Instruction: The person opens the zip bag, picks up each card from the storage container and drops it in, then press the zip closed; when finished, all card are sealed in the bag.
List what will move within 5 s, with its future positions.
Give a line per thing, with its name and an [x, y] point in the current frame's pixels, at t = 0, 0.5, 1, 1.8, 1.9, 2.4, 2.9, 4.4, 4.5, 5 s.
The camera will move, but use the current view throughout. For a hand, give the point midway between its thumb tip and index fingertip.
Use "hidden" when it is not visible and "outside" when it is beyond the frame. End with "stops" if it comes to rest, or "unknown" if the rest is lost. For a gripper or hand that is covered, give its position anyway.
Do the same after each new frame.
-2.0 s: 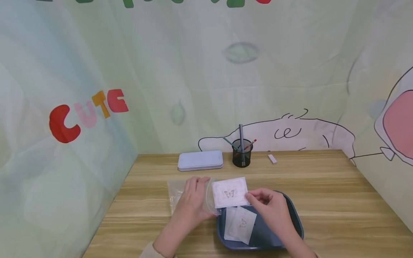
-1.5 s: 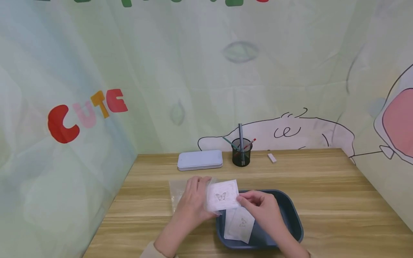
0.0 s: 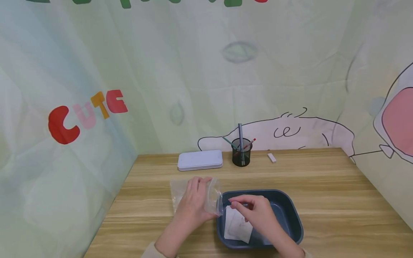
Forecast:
white butterfly card: [241, 226] [241, 226] [242, 223] [242, 224] [242, 223] [239, 218] [238, 195] [222, 195] [220, 196] [214, 197]
right hand: [223, 202] [242, 219] [238, 218] [240, 219] [241, 216] [240, 208] [244, 193] [227, 196] [226, 197] [219, 199]

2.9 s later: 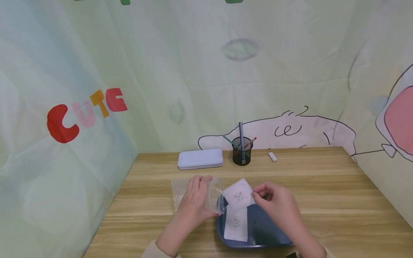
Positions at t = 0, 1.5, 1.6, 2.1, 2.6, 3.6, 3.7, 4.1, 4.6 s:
white butterfly card: [239, 196] [222, 195] [220, 196] [214, 197] hidden hidden hidden hidden hidden
right hand: [245, 192] [228, 195] [226, 196] [219, 198] [222, 198] [230, 218] [230, 218] [232, 218] [236, 209]

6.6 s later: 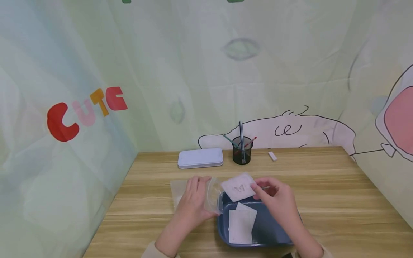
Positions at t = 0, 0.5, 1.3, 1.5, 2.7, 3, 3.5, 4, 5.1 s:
white butterfly card: [239, 188] [234, 191] [217, 196] [215, 197] hidden hidden hidden hidden hidden
white butterfly card: [240, 227] [240, 227] [240, 227] [240, 227] [240, 227] [240, 227] [239, 227] [241, 227] [246, 206]
right hand: [244, 183] [240, 190] [222, 194] [218, 197] [228, 212] [235, 222] [231, 218] [234, 219] [242, 197]

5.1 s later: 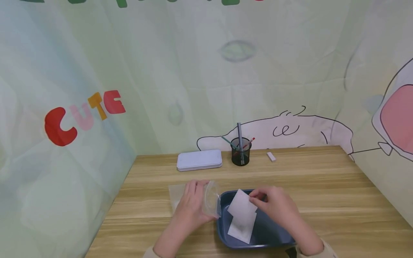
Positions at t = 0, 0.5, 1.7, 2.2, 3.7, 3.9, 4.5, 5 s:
white butterfly card: [243, 206] [240, 187] [225, 196] [218, 198] hidden hidden hidden hidden
right hand: [241, 198] [247, 182] [232, 195] [222, 197] [229, 206] [237, 217] [239, 219] [241, 221]

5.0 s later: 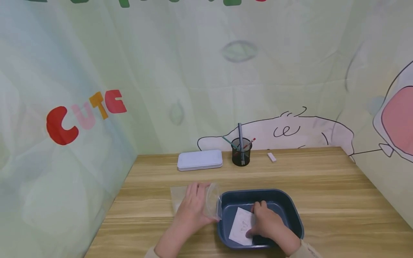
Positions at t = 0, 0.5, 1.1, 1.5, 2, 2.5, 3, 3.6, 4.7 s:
clear plastic zip bag: [196, 202] [196, 202] [196, 201] [195, 201] [195, 201] [196, 201] [197, 201] [197, 201] [210, 192]
white butterfly card: [243, 226] [246, 224] [251, 204] [245, 190] [231, 197] [220, 199] [213, 201] hidden hidden
left hand: [207, 200] [206, 200] [206, 199] [206, 199] [206, 199] [206, 199] [207, 199] [207, 199] [212, 184]
right hand: [241, 221] [247, 215] [255, 201] [252, 192] [239, 198] [226, 200] [218, 202] [221, 200] [211, 195]

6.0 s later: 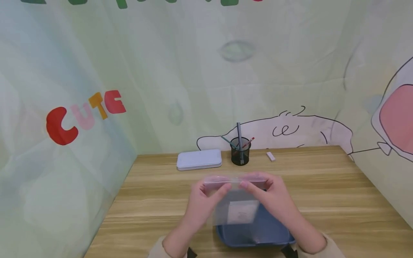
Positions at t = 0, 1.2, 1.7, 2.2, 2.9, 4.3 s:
clear plastic zip bag: [236, 201] [236, 202] [236, 199] [235, 199] [231, 203] [200, 195]
white butterfly card: [242, 212] [246, 214] [245, 210] [244, 210] [240, 218] [215, 204]
left hand: [222, 182] [225, 182] [215, 183] [205, 183] [196, 184] [164, 164]
right hand: [234, 181] [231, 183] [237, 182] [245, 180] [244, 179] [220, 207]

